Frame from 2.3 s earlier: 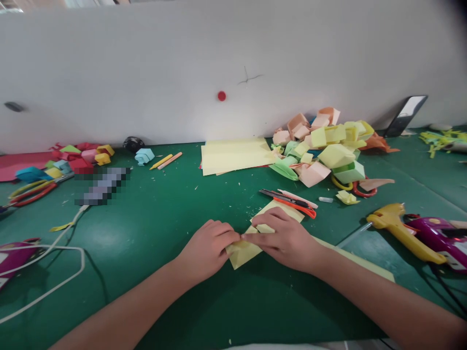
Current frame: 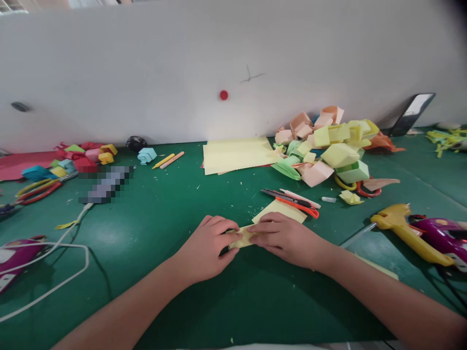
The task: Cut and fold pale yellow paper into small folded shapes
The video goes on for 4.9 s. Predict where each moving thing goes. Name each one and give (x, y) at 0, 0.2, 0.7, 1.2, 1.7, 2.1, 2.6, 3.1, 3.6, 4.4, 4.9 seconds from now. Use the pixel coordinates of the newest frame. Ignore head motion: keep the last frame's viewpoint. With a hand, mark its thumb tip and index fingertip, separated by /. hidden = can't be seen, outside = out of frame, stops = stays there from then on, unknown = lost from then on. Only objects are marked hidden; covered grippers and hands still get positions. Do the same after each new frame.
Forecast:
left hand: (236, 247)/(243, 243) (235, 245)/(243, 244) (233, 242)/(239, 247) (230, 241)/(234, 249) (228, 243)/(231, 250) (226, 244)/(232, 249) (224, 245)/(232, 250) (224, 244)/(230, 251) (230, 255)/(229, 254) (230, 250)/(234, 253) (223, 257)/(232, 254)
right hand: (260, 243)/(250, 243) (261, 244)/(250, 244) (263, 248)/(251, 247) (263, 247)/(251, 246) (263, 248)/(250, 247) (263, 250)/(250, 249) (264, 248)/(250, 251) (263, 254)/(249, 251) (263, 252)/(250, 252) (260, 254)/(255, 254) (271, 238)/(258, 233)

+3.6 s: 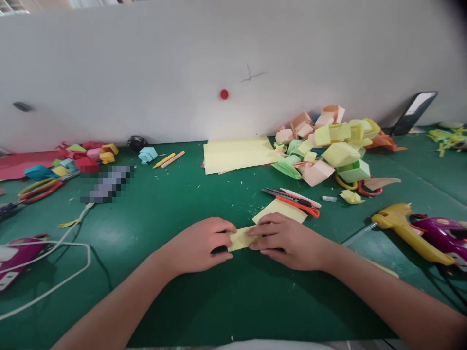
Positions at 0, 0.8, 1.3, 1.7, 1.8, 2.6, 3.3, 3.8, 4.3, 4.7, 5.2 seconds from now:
small pale yellow paper square: (242, 238) (243, 239) (244, 238) (245, 238) (245, 237) (244, 239) (247, 243) (247, 244) (248, 242) (251, 244) (251, 247)
left hand: (230, 254)/(229, 253) (231, 249)/(234, 251) (223, 255)/(232, 253) (234, 249)/(240, 227) (234, 248)/(241, 228) (233, 238)/(229, 241) (233, 235)/(234, 239) (239, 245)/(247, 237) (239, 250)/(247, 242) (237, 240)/(244, 237) (235, 233)/(236, 240)
right hand: (264, 251)/(250, 251) (261, 253)/(255, 253) (271, 237)/(258, 232) (262, 246)/(265, 241) (260, 246)/(262, 238) (253, 231)/(252, 235) (262, 233)/(255, 235) (264, 232)/(248, 239) (255, 252)/(247, 237) (263, 234)/(249, 231) (260, 232)/(252, 233)

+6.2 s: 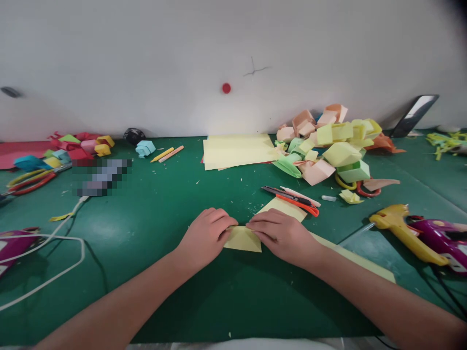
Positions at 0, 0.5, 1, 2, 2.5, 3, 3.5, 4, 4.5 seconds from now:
left hand: (227, 227)/(236, 228) (237, 245)/(246, 228) (237, 250)/(245, 233) (235, 253)/(243, 248) (234, 253)/(241, 249) (234, 251)/(243, 251) (235, 250)/(243, 250) (231, 257)/(244, 249) (223, 267)/(237, 251)
right hand: (257, 230)/(248, 230) (260, 228)/(248, 228) (258, 241)/(248, 236) (258, 256)/(253, 254) (259, 256)/(250, 253) (259, 254)/(250, 253) (259, 256)/(250, 254) (259, 256)/(245, 251) (266, 252)/(254, 249)

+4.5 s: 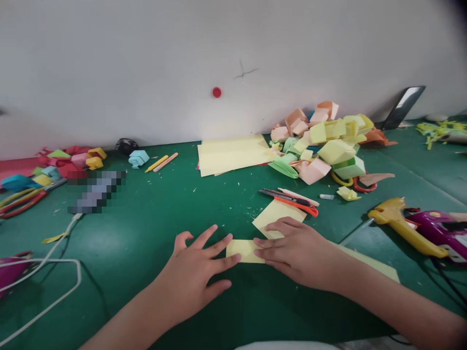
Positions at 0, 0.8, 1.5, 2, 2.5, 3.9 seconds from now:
small pale yellow paper square: (246, 251) (245, 248) (236, 209) (237, 206) (247, 211) (235, 207)
left hand: (227, 278)/(240, 260) (226, 241)/(235, 247) (229, 198)/(230, 196) (224, 199)/(230, 199) (233, 216)/(235, 205) (222, 198)/(224, 188)
right hand: (268, 259)/(256, 256) (264, 245)/(249, 238) (247, 208)/(241, 204) (245, 213)/(239, 200) (252, 204)/(252, 215) (249, 208)/(254, 176)

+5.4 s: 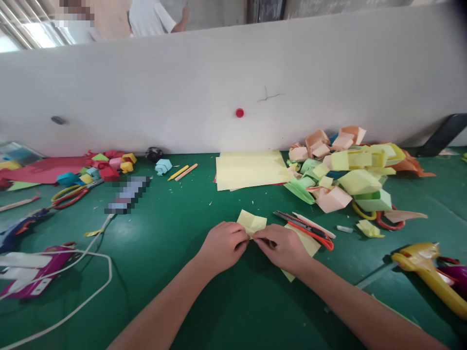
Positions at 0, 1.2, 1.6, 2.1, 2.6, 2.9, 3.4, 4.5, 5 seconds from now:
left hand: (245, 242)/(248, 245) (242, 240)/(246, 242) (244, 239)/(245, 244) (244, 239)/(246, 243) (245, 248)/(248, 243) (243, 257)/(248, 243) (239, 255)/(247, 246) (241, 242)/(244, 247) (248, 250)/(253, 251)
right hand: (257, 239)/(252, 241) (254, 234)/(254, 236) (259, 239)/(252, 241) (260, 241)/(253, 243) (260, 242)/(253, 244) (255, 246)/(247, 244) (263, 240)/(266, 250) (274, 233)/(262, 233) (265, 241)/(259, 246)

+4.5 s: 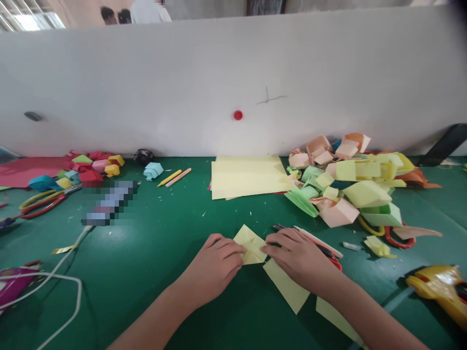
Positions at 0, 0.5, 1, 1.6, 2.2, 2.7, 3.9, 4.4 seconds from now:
left hand: (240, 263)/(242, 268) (247, 273)/(253, 274) (247, 279)/(255, 274) (246, 278)/(259, 275) (250, 282)/(262, 275) (250, 285)/(260, 278) (247, 272)/(247, 272) (239, 260)/(244, 258)
right hand: (277, 251)/(263, 251) (267, 262)/(260, 268) (264, 261)/(254, 243) (262, 258)/(254, 244) (263, 254)/(253, 244) (273, 253)/(253, 245) (273, 249)/(254, 241) (272, 260)/(258, 258)

